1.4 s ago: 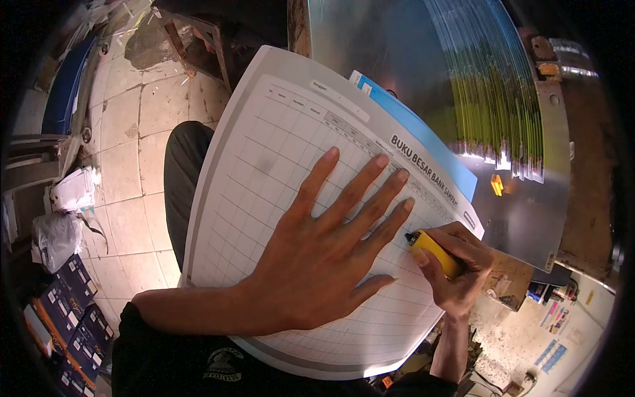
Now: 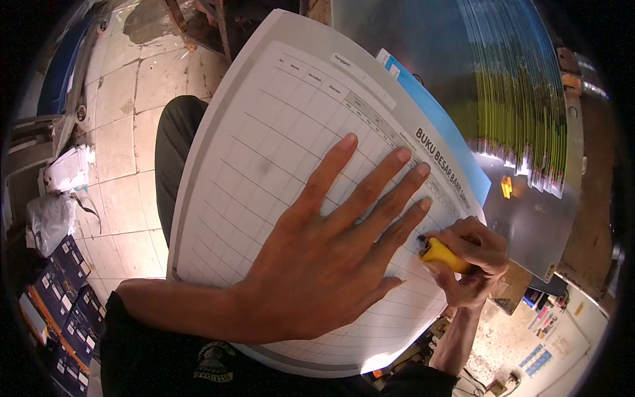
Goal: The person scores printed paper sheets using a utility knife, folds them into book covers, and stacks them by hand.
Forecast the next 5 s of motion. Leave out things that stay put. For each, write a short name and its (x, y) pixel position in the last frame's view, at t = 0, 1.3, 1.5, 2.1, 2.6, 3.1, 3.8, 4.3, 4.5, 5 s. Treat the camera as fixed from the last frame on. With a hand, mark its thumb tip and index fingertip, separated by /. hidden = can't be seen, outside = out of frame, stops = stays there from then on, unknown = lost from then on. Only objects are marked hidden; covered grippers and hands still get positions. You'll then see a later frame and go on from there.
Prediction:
large yellow stapler: (446, 256) (436, 265) (444, 262) (443, 262) (437, 265) (439, 266) (444, 260) stops

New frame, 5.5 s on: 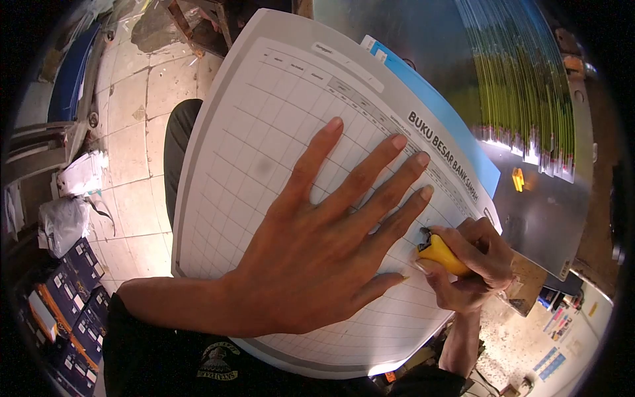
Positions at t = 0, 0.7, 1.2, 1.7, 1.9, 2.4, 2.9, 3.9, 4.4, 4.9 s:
open white ledger booklet: (332, 220) (342, 229) (349, 235) (359, 242) (362, 247) (392, 280) (403, 289) (407, 298) (406, 294) (395, 284)
large yellow stapler: (444, 255) (428, 260) (424, 262) (423, 262) (415, 274) (483, 223) (487, 227) (500, 242) (533, 263) (512, 225)
right hand: (422, 259)/(438, 226) (405, 263)/(432, 241) (403, 268)/(429, 247) (402, 268)/(430, 249) (396, 284)/(423, 266) (499, 222)/(496, 201) (491, 225)/(493, 204) (497, 250)/(512, 221) (538, 273)/(536, 260) (539, 255)/(557, 249)

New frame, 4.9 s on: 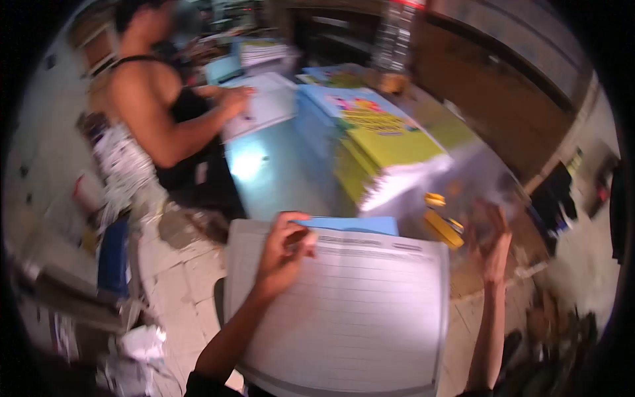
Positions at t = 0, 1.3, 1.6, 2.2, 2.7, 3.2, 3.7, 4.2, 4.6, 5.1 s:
open white ledger booklet: (332, 308) (353, 310) (352, 310) (353, 311) (341, 312) (348, 314) (348, 317) (353, 310) stops
left hand: (313, 238)/(308, 224) (314, 236)/(307, 218) (313, 236)/(305, 217) (314, 236)/(306, 217) (316, 238)/(309, 221) (276, 236)/(269, 225) (341, 289)/(341, 250) (351, 294)/(351, 253) stops
right hand: (468, 221)/(476, 199) (572, 181)/(573, 180) (573, 180)/(574, 179) (572, 184)/(573, 177) (559, 219)/(560, 210) (399, 223)/(399, 216) (406, 228)/(406, 217) (566, 206)/(590, 194) (558, 207)/(582, 190) (556, 206)/(579, 188)

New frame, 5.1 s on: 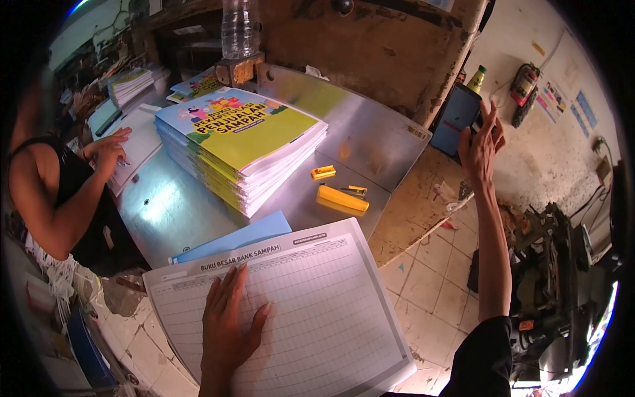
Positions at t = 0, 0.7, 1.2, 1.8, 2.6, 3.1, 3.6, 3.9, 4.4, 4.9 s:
open white ledger booklet: (276, 320) (274, 316) (274, 317) (271, 316) (263, 314) (257, 316) (255, 311) (259, 309) (259, 305) (264, 306)
left hand: (265, 307)/(242, 269) (263, 308)/(243, 270) (263, 308)/(243, 269) (260, 303)/(241, 265) (249, 351)/(239, 326) (254, 334)/(238, 317) (254, 312)/(241, 299) stops
right hand: (469, 130)/(493, 103) (469, 129)/(492, 103) (469, 129)/(491, 102) (473, 132)/(495, 105) (353, 204)/(355, 187) (338, 195)/(345, 176) (398, 196)/(404, 181) (461, 151)/(479, 127) (467, 144)/(481, 117) (476, 144)/(486, 114)

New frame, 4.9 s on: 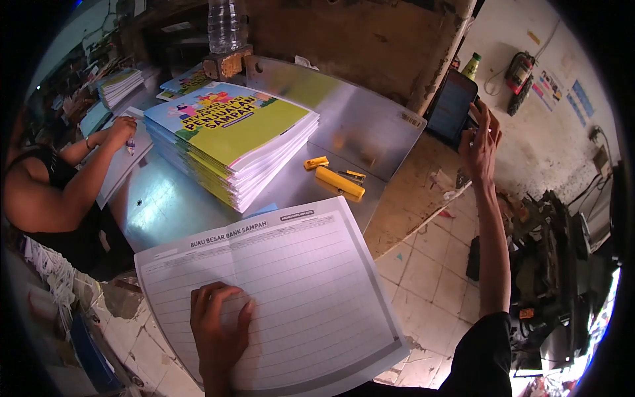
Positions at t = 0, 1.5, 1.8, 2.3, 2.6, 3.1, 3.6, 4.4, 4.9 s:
open white ledger booklet: (260, 303) hidden (259, 302) (251, 316) (247, 315) (241, 322) (226, 327) hidden hidden
large yellow stapler: (340, 182) (340, 182) (340, 182) (340, 182) (340, 182) (369, 165) (296, 339) (294, 344) (297, 344)
right hand: (473, 132)/(482, 100) (470, 132)/(470, 108) (469, 133)/(467, 109) (474, 125)/(471, 109) (386, 177)/(385, 161) (375, 154)/(361, 152) (302, 345)/(270, 332) (301, 345)/(270, 336) (297, 348)/(277, 334)

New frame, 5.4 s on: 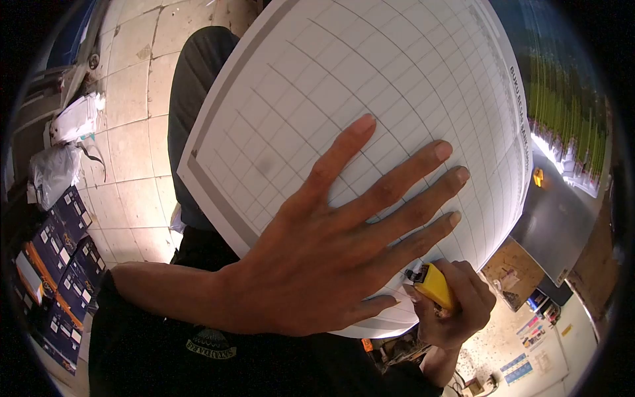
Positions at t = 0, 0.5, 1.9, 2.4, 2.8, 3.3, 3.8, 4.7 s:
open white ledger booklet: hidden (381, 171) (376, 175) (372, 170) (376, 174) (384, 178) (397, 183) (475, 259)
large yellow stapler: (434, 285) (443, 279) (414, 300) (421, 302) (406, 304) (414, 304) (434, 301) (498, 327)
right hand: (415, 282)/(434, 259) (417, 285)/(431, 261) (413, 292)/(418, 275) (383, 315)/(418, 272) (383, 314)/(403, 292) (387, 317)/(407, 299) (411, 313)/(431, 282) (500, 332)/(499, 318)

